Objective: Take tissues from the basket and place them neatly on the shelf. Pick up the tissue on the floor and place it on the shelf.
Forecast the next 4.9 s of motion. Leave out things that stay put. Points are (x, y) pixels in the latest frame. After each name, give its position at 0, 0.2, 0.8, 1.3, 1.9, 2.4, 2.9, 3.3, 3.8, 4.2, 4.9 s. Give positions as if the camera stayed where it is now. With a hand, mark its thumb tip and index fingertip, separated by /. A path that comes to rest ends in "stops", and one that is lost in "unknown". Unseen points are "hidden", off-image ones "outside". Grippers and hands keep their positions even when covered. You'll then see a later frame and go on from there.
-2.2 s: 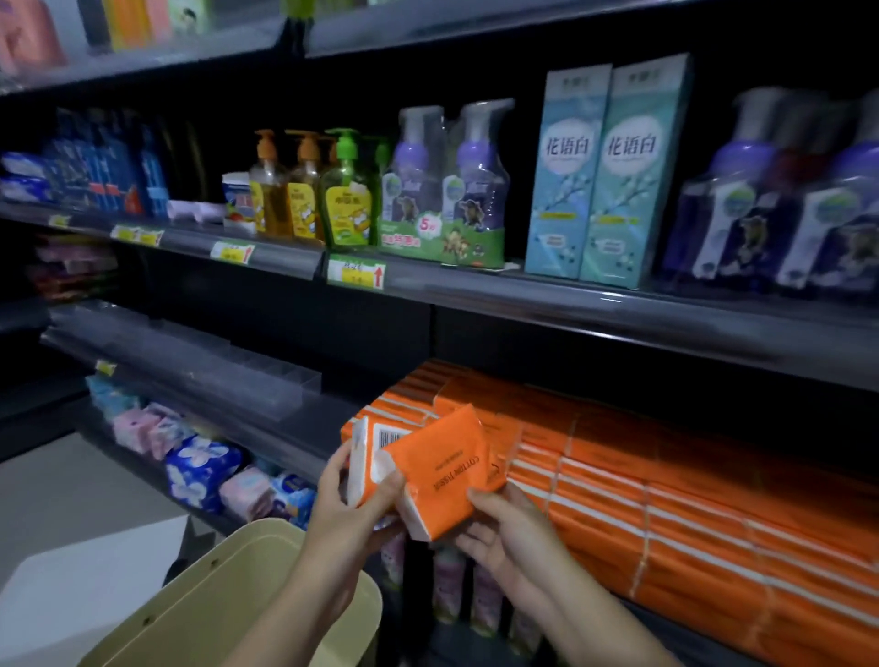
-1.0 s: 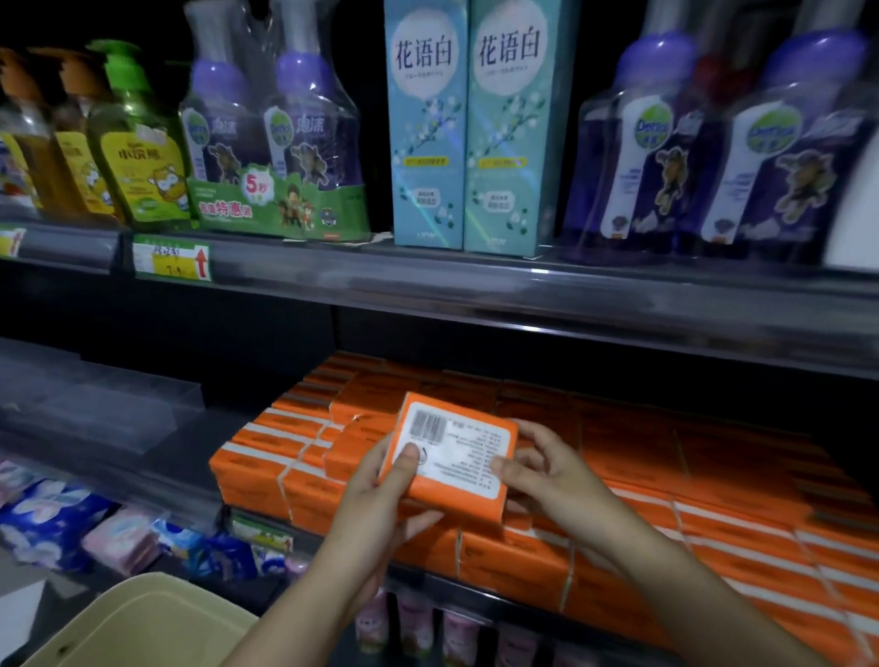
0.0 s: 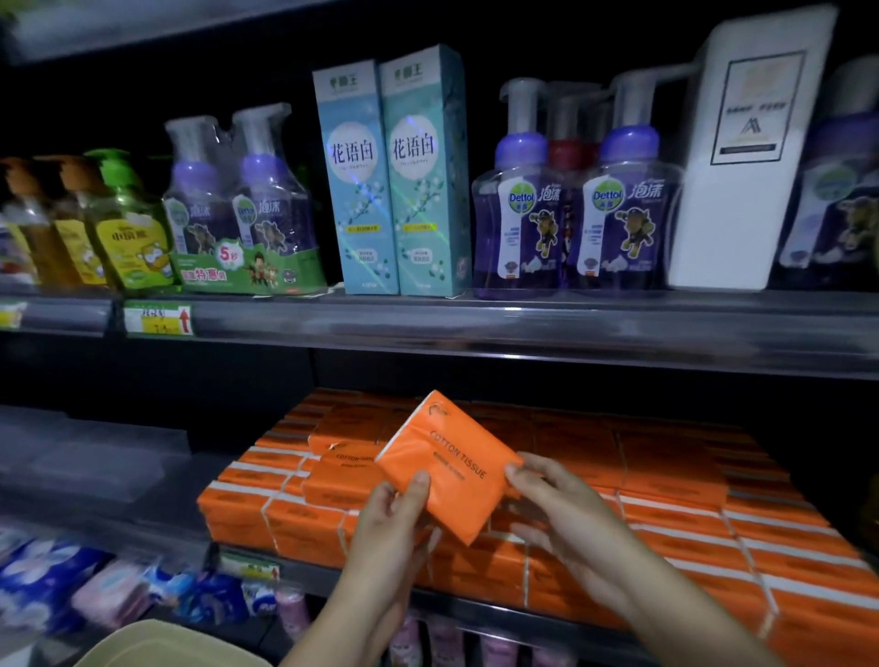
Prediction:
orange tissue pack: (448, 465) (473, 475) (544, 488) (535, 497) (522, 493) (519, 491) (516, 491) (528, 502) stops
left hand: (426, 470)/(433, 473) (456, 483)/(453, 481) (434, 549)/(433, 490) (432, 542)/(427, 495) (423, 499)/(412, 459) (421, 509)/(410, 472) (420, 520)/(406, 487) (421, 511)/(405, 479) outside/(632, 665) outside outside
right hand: (501, 469)/(502, 452) (508, 490)/(516, 463) (548, 496)/(567, 449) (540, 524)/(527, 471) (523, 519)/(535, 464) (519, 515)/(532, 463) (520, 511)/(533, 462) (521, 509)/(534, 459) outside outside outside

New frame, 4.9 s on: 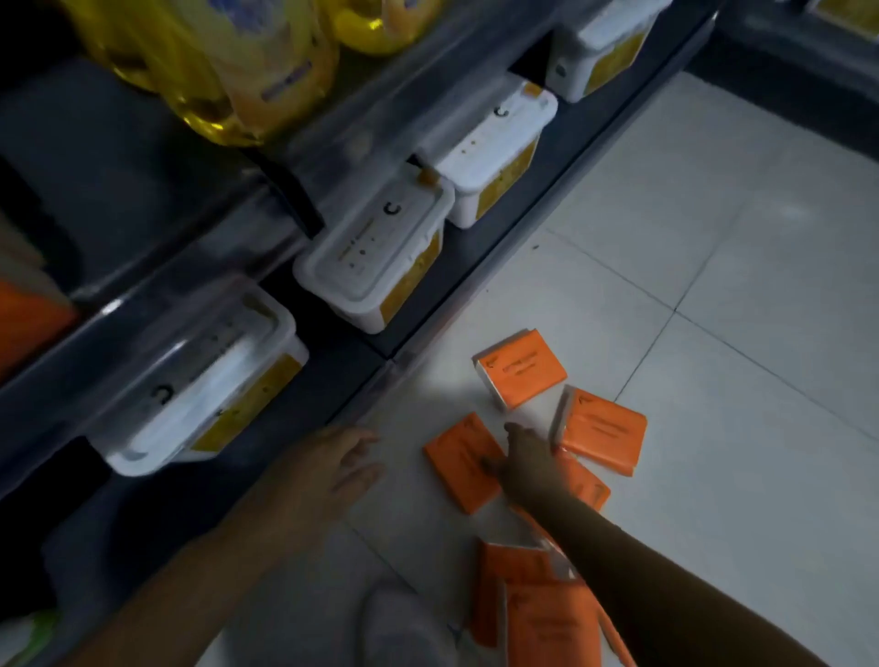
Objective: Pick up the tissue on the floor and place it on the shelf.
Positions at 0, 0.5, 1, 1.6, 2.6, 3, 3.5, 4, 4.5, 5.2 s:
orange tissue pack: (463, 461) (445, 470) (422, 426) (407, 430) hidden hidden hidden hidden hidden hidden
orange tissue pack: (521, 367) (521, 367) (515, 368) (498, 400) outside hidden outside hidden hidden hidden
left hand: (381, 466)/(385, 435) (427, 460)/(408, 402) (418, 425)/(388, 396) (402, 428)/(368, 406) unknown
right hand: (480, 453)/(509, 420) (456, 472)/(460, 440) (516, 374)/(555, 344) (525, 401)/(538, 390) unknown

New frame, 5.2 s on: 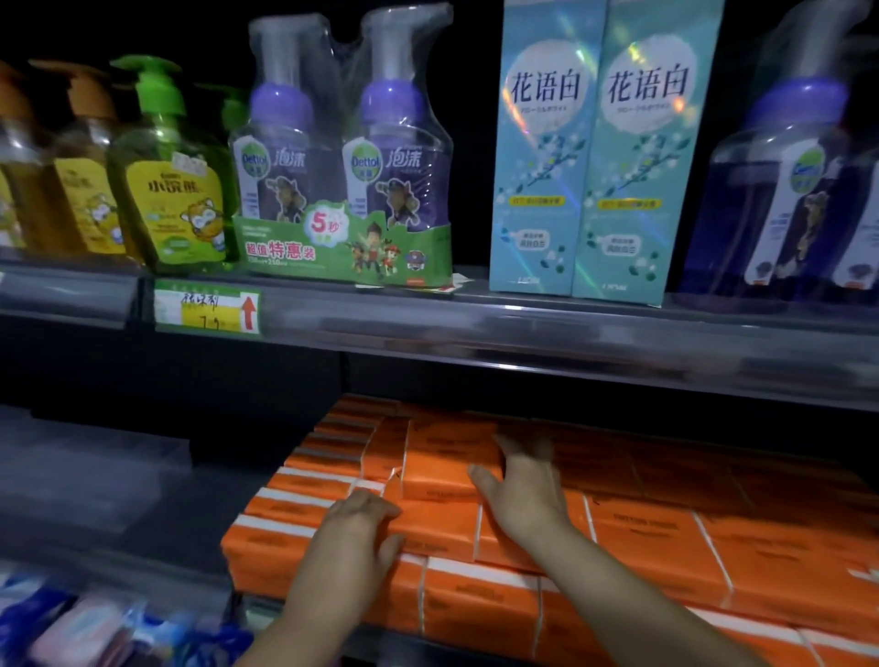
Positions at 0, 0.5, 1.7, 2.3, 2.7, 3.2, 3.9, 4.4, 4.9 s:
orange tissue pack: (450, 458) (442, 458) hidden hidden hidden hidden hidden hidden (430, 453)
left hand: (406, 526)/(406, 495) (411, 565)/(407, 520) outside outside outside outside outside outside outside/(862, 620)
right hand: (472, 460)/(495, 425) (493, 493)/(500, 442) outside outside outside outside outside outside outside

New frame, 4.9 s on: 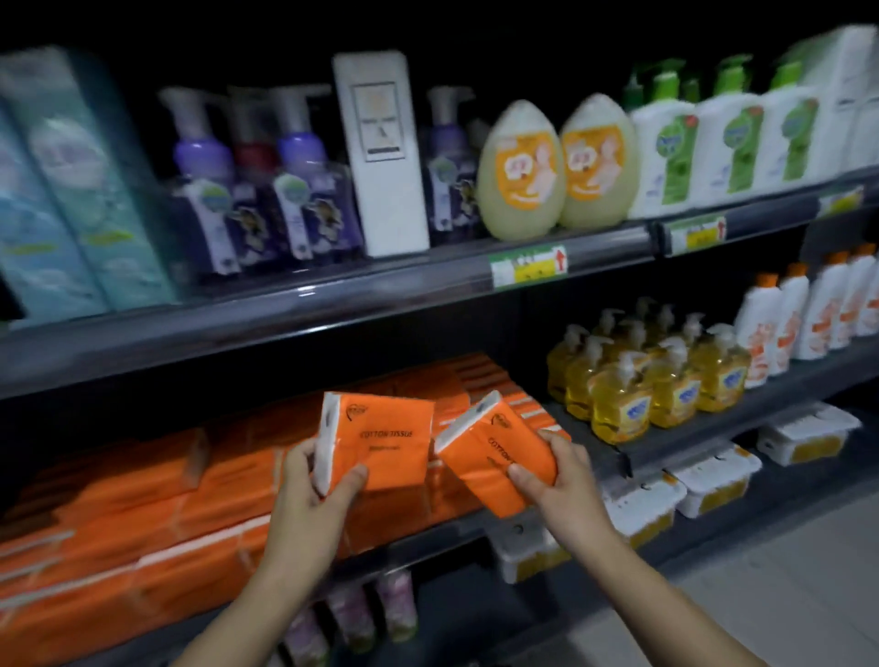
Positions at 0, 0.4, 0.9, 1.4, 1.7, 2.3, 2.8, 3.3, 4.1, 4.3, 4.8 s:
orange tissue pack: (375, 441) (186, 462) (195, 421) (193, 426) (179, 430) stops
orange tissue pack: (494, 454) (361, 445) (335, 417) (335, 422) (331, 422) (317, 419) (314, 416) (315, 411) hidden hidden hidden
left hand: (363, 467)/(342, 446) (208, 484)/(155, 458) (217, 438)/(190, 420) (232, 489)/(205, 458) (209, 510)/(196, 463) (207, 480)/(201, 457) (205, 480)/(199, 456) (261, 476)/(268, 449) (610, 592)/(604, 574) (641, 627)/(632, 612) outside
right hand: (511, 466)/(527, 431) (381, 450)/(394, 413) (353, 415)/(362, 392) (348, 405)/(367, 384) (342, 398)/(359, 378) (330, 444)/(332, 401) (325, 436)/(330, 398) (361, 441)/(361, 405) outside/(736, 650) outside outside

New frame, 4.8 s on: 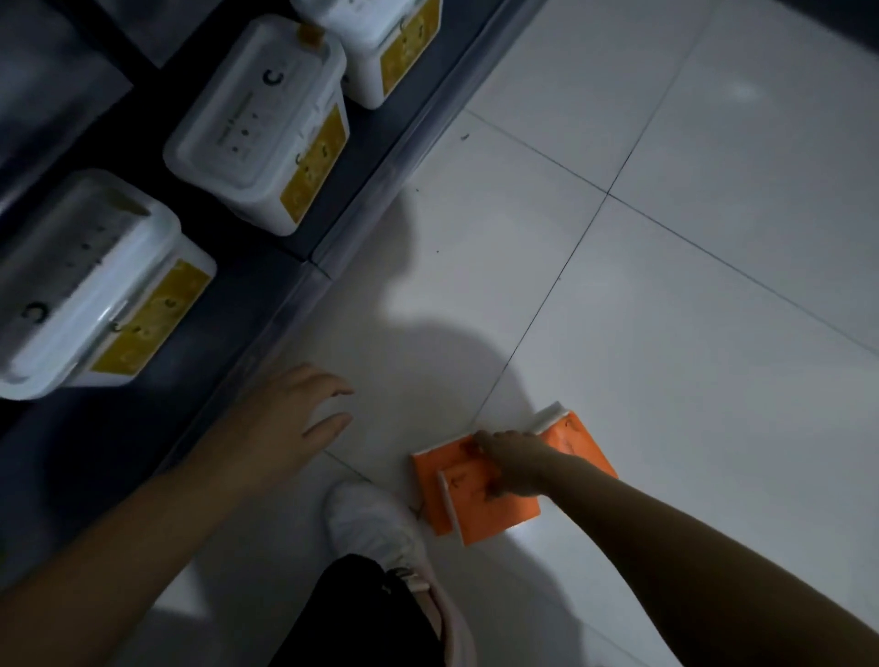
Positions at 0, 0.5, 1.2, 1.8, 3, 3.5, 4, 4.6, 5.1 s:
orange tissue pack: (488, 498) (403, 397) (349, 384) (285, 389) hidden hidden hidden hidden hidden
orange tissue pack: (435, 474) (435, 474) (451, 488) (404, 444) hidden hidden hidden hidden hidden
left hand: (351, 413)/(354, 390) (388, 401)/(366, 343) (336, 393)/(307, 347) (280, 391)/(238, 335) unknown
right hand: (488, 497)/(474, 436) (414, 397)/(410, 356) (462, 450)/(455, 425) (430, 410)/(430, 399) unknown

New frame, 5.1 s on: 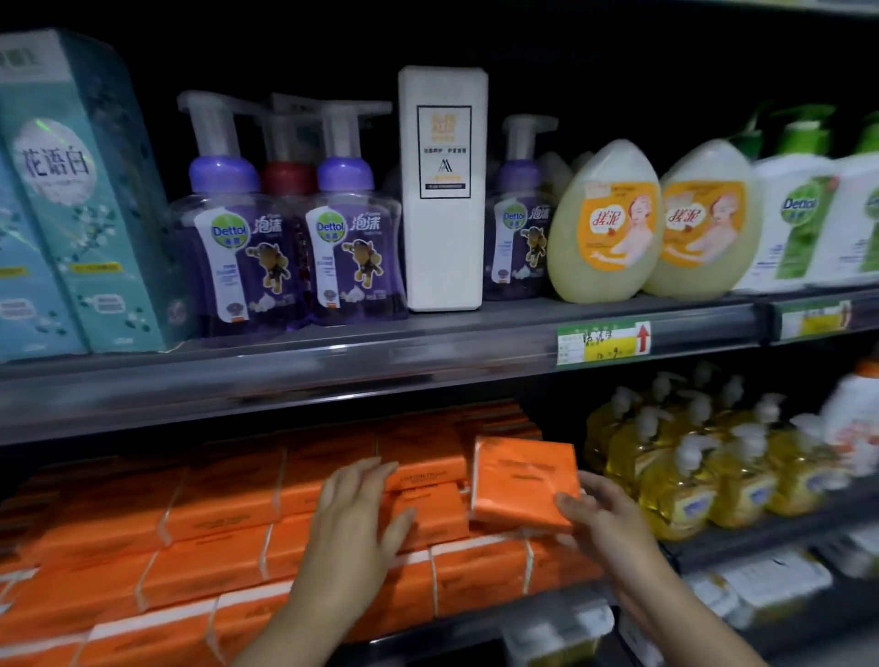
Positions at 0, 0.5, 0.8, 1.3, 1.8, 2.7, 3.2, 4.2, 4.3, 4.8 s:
orange tissue pack: (523, 483) (511, 490) (506, 490) (501, 490) (509, 492) stops
orange tissue pack: outside outside outside outside outside outside outside (573, 646) (450, 618) outside
left hand: (417, 516)/(397, 472) (426, 531)/(409, 443) (420, 529)/(406, 446) (411, 533)/(405, 447) (473, 571)/(478, 508) outside outside (542, 655)/(525, 623) (423, 629)/(412, 608) outside
right hand: (555, 496)/(562, 474) (541, 490)/(546, 480) (513, 527)/(522, 491) (501, 513)/(515, 489) (556, 529)/(581, 486) outside outside outside/(606, 598) (528, 653)/(541, 579) (150, 631)/(152, 552)

